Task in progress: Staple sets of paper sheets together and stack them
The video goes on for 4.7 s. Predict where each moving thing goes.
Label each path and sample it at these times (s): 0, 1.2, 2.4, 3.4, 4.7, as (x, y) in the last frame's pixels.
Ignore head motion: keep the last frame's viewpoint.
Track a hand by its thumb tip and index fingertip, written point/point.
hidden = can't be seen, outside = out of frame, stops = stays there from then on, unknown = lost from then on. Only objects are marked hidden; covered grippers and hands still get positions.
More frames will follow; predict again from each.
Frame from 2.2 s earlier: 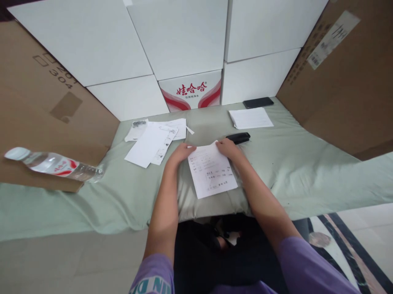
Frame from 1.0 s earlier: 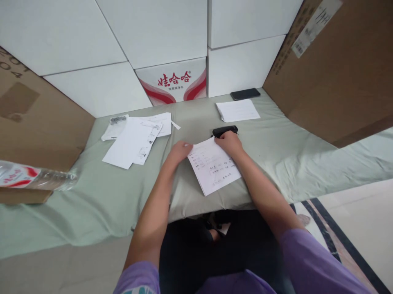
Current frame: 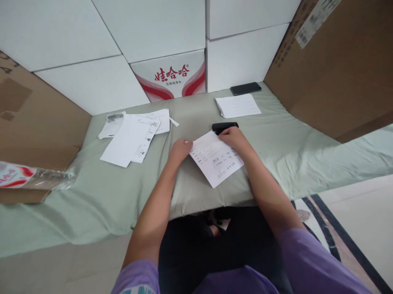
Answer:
handwritten paper set: (216, 158) (216, 156) (221, 157) (226, 161) (225, 161)
left hand: (190, 143)/(191, 148) (210, 131)/(208, 134) (212, 128)/(210, 130) (227, 153)/(226, 141) (226, 154)/(225, 142)
right hand: (220, 138)/(218, 139) (224, 133)/(220, 135) (228, 123)/(228, 120) (220, 118)/(219, 122) (212, 112)/(215, 117)

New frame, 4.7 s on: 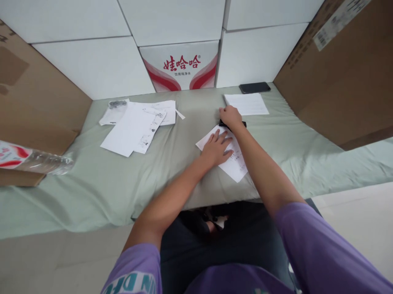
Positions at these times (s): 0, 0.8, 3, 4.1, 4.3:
handwritten paper set: (230, 158) (230, 158) (228, 155) (201, 132) (199, 132)
left hand: (231, 152)/(231, 140) (232, 152)/(231, 140) (217, 117)/(217, 116) (183, 113)/(182, 113) (178, 112)/(178, 113)

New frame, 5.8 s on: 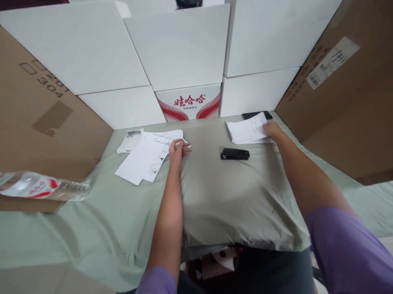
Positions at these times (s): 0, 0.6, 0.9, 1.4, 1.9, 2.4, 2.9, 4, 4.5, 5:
blank white paper set: (139, 159) (139, 159) (134, 159) (134, 159) (137, 161) (186, 165) (188, 165) stops
left hand: (184, 140)/(183, 140) (161, 149)/(158, 147) (158, 159)/(150, 155) (157, 158)/(151, 154) (168, 156)/(169, 158) (178, 161)/(180, 159) (152, 163)/(150, 160) (142, 161)/(139, 157) (143, 161)/(144, 162) (140, 161)/(141, 161)
right hand: (265, 123)/(262, 128) (261, 126)/(267, 123) (218, 148)/(219, 145) (203, 159)/(203, 158) (192, 165)/(191, 161) (197, 160)/(195, 159) (203, 157)/(201, 157) stops

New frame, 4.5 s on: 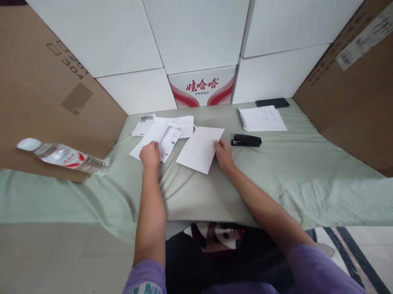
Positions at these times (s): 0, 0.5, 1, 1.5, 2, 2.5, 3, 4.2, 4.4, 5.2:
blank white paper set: (200, 149) (200, 150) (203, 146) (202, 145) (200, 150) (200, 151) (197, 144) (201, 149) (186, 130) (205, 143)
white paper sheet: (152, 137) (151, 137) (150, 139) (184, 160) (184, 164) (185, 165) (194, 171) hidden hidden hidden
left hand: (157, 144)/(157, 145) (154, 143)/(154, 144) (160, 141)/(159, 138) (177, 143)/(180, 142) (190, 146)/(178, 139) (194, 144)/(183, 137) (188, 141)/(185, 141) (186, 139)/(188, 137) (167, 136)/(172, 130) (188, 142)/(186, 139)
right hand: (214, 142)/(211, 142) (214, 141)/(212, 143) (218, 137)/(214, 137) (217, 141)/(216, 141) (213, 150)/(212, 144) (214, 150)/(213, 141) (210, 144)/(215, 136) (212, 141)/(212, 136) (207, 144)/(206, 144) (223, 144)/(221, 144)

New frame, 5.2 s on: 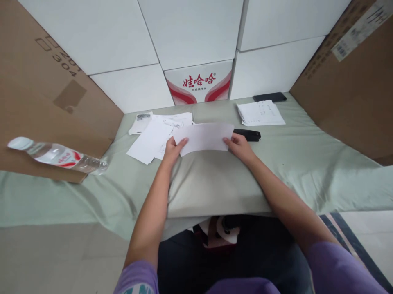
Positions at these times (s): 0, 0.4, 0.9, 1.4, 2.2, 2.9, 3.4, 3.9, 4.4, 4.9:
blank white paper set: (204, 138) (206, 138) (204, 137) (213, 159) (231, 164) (241, 161) (241, 162) (247, 165) (241, 165) (242, 166)
left hand: (187, 138)/(185, 135) (190, 139)/(190, 138) (189, 140)/(190, 142) (196, 151)/(196, 152) (205, 153)/(204, 157) (213, 154)/(212, 152) (218, 147)/(214, 148) (224, 143)/(223, 146) stops
right hand: (223, 138)/(220, 139) (223, 139)/(220, 142) (225, 139)/(221, 142) (227, 144)/(225, 143) (236, 152)/(237, 154) (250, 148)/(247, 149) (252, 151)/(250, 153) (254, 136)/(257, 142) (233, 124)/(233, 127) (233, 126)/(233, 127)

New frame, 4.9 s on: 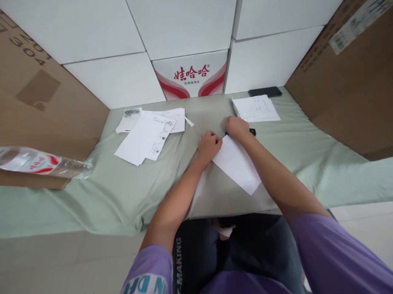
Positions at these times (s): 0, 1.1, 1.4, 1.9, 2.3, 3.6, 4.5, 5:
blank white paper set: (237, 163) (240, 166) (240, 166) (238, 164) (232, 156) (206, 135) (239, 116) (251, 109)
left hand: (220, 140)/(219, 144) (244, 121)/(240, 119) (236, 117)/(231, 116) (227, 140)/(220, 135) (216, 136)/(215, 138) (183, 119)/(180, 120) (194, 121)/(193, 122) (194, 121)/(193, 122)
right hand: (228, 122)/(228, 123) (220, 123)/(221, 120) (224, 126)/(221, 123) (229, 120)/(226, 121) (230, 116)/(227, 118) (225, 145)/(222, 147) unknown

